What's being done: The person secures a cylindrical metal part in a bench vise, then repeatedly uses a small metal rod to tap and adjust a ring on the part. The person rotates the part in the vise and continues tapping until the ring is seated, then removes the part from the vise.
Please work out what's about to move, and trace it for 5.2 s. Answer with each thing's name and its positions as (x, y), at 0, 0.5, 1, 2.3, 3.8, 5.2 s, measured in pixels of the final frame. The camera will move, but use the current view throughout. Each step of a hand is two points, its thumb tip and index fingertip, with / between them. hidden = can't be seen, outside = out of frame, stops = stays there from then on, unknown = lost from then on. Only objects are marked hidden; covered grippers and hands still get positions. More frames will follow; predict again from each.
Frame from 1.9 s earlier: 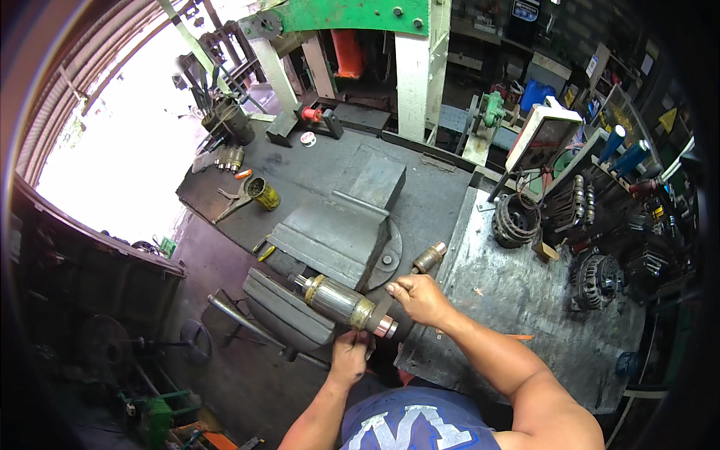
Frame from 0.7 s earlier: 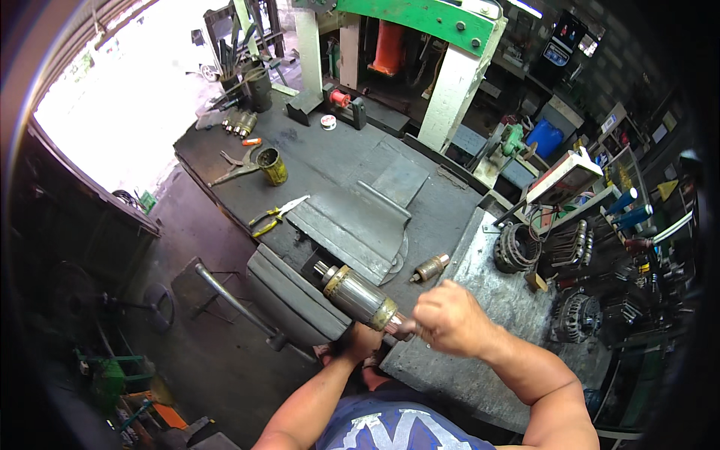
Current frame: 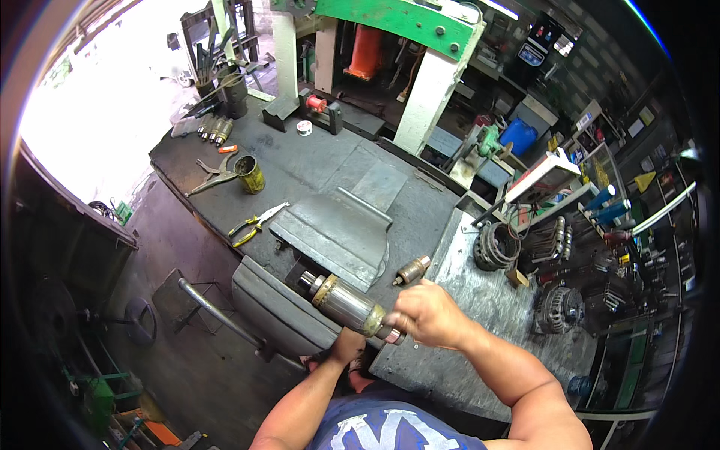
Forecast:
dark emery cloth strip: (386, 327) (367, 330) (353, 329) (407, 311) (371, 321) (378, 324)
left hand: (370, 328)/(372, 327) (358, 345)/(360, 363) (345, 341)/(347, 361) (380, 336)/(389, 333) (357, 335)/(360, 352) (357, 332)/(357, 347)
right hand: (393, 306)/(411, 306) (373, 308)/(369, 325) (371, 314)/(363, 330) (409, 280)/(420, 283) (385, 299)/(391, 307) (390, 304)/(406, 307)

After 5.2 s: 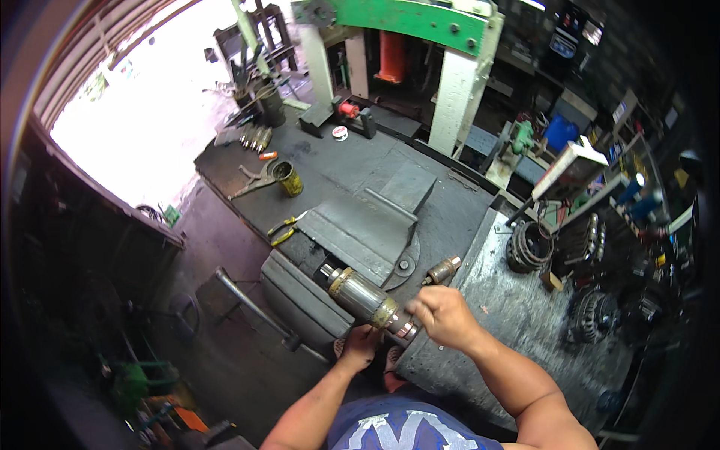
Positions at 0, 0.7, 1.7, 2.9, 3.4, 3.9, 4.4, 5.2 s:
dark emery cloth strip: (399, 321) (414, 323) (398, 318) (389, 311) (397, 316) (396, 313) (458, 345) (494, 323)
left hand: (380, 329)/(381, 344) (409, 327)/(413, 323) (376, 338)/(373, 356) (372, 332)/(372, 350) (375, 336)/(374, 352) (383, 336)/(381, 353) (413, 368)/(404, 367) (301, 294)/(295, 279)
right hand: (409, 301)/(426, 305) (425, 303)/(444, 299) (414, 299)/(426, 306) (404, 291)/(410, 299) (415, 294)/(425, 302) (412, 289)/(420, 296) (504, 315)/(498, 330) (517, 354)/(508, 354)

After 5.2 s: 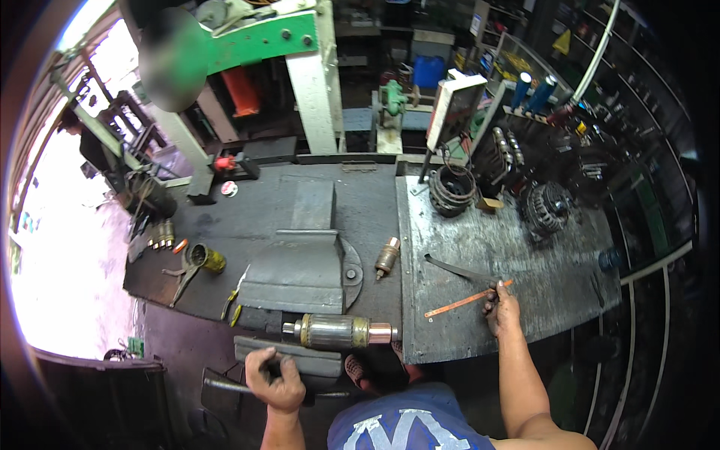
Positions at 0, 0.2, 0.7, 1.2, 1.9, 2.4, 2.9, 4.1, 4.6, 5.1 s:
steel vise handle bar: (240, 388) (240, 388) (240, 388) (240, 388) (243, 388) (274, 378) (224, 416) (306, 393) (236, 407) (253, 377)
left hand: (282, 360)/(268, 351) (279, 368)/(270, 363) (277, 371)/(268, 366) (253, 372)/(238, 360) (233, 376)/(224, 377) (262, 370)/(258, 366) (234, 420)/(255, 401) (302, 387)/(314, 376) (259, 411)/(259, 397) (275, 373)/(276, 364)
right hand: (500, 281)/(491, 286) (486, 306)/(479, 306) (449, 322)/(445, 320) (433, 299)/(419, 298) (345, 308)/(345, 337) (342, 314)/(353, 334) (347, 304)/(340, 332) (351, 304)/(330, 337) (349, 302)/(329, 337) (345, 301)/(333, 337)

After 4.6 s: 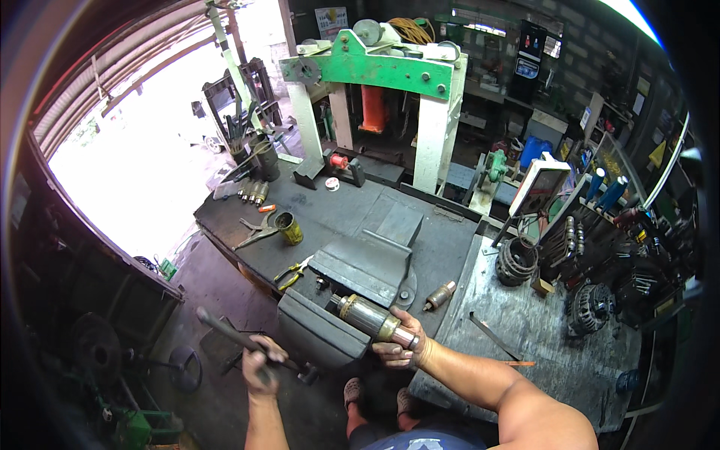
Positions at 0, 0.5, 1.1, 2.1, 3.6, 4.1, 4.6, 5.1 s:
dark emery cloth strip: (493, 337) (493, 337) (493, 337) (493, 336) (401, 356) (393, 338) (392, 337) (400, 342)
steel vise handle bar: (248, 343) (270, 341) (258, 337) (275, 330) stops
left hand: (265, 358)/(272, 348) (290, 347)/(296, 341) (245, 327)/(252, 327) (249, 368)/(232, 354) (370, 381)/(370, 376) (376, 364)/(382, 376) (373, 362)/(380, 379) (376, 366)/(380, 386)
right hand: (396, 307)/(365, 326) (393, 305)/(369, 326) (392, 306)/(363, 326) (517, 352)/(521, 348) (433, 324)/(434, 330) (396, 325)/(394, 341) (395, 324)/(398, 342) (402, 332)/(398, 347)

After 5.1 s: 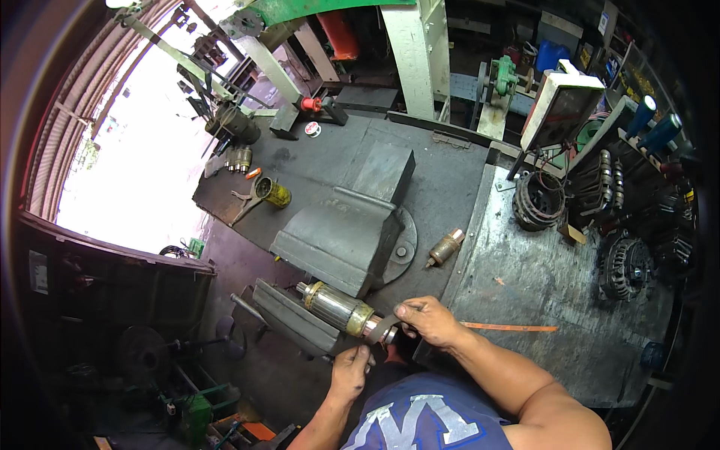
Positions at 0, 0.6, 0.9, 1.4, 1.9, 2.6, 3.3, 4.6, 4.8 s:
left hand: (365, 348)/(374, 365) (373, 336)/(382, 353) (371, 347)/(378, 365) (370, 351)/(369, 370) (366, 344)/(370, 360) (367, 343)/(372, 362) (361, 351)/(364, 371) (363, 357)/(365, 376) (374, 353)/(374, 370)
right hand: (394, 305)/(393, 321) (388, 298)/(396, 309) (394, 299)/(399, 312) (393, 302)/(402, 317) (390, 296)/(395, 308) (384, 300)/(384, 320) (379, 311)/(382, 329) (392, 298)/(401, 314) (405, 291)/(416, 307)

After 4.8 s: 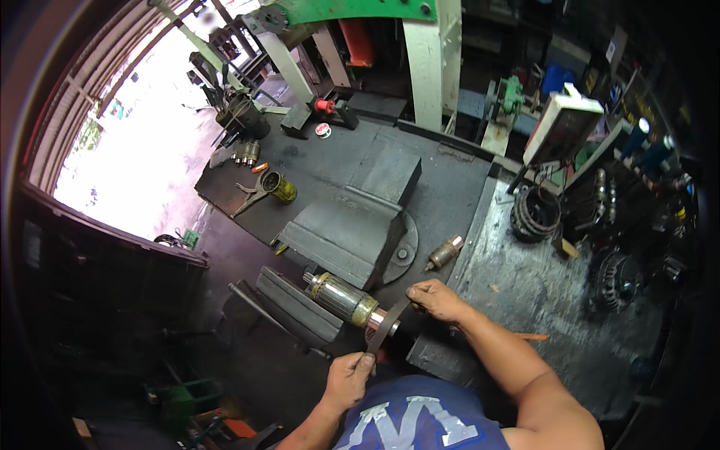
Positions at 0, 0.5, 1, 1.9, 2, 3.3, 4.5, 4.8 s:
dark emery cloth strip: (386, 324) (386, 311) (379, 322) (369, 323) (369, 323) (399, 317) (375, 326) (367, 328)
left hand: (371, 348)/(370, 367) (370, 335)/(372, 350) (369, 345)/(374, 362) (363, 343)/(364, 362) (365, 343)/(367, 363) (389, 330)/(391, 335) (367, 344)/(371, 363) (363, 344)/(366, 362)
right hand: (406, 290)/(414, 307) (394, 286)/(405, 300) (390, 296)/(398, 309) (382, 300)/(390, 315) (382, 303)/(390, 318) (399, 293)/(415, 299) (387, 302)/(399, 318) (381, 308)/(386, 325)

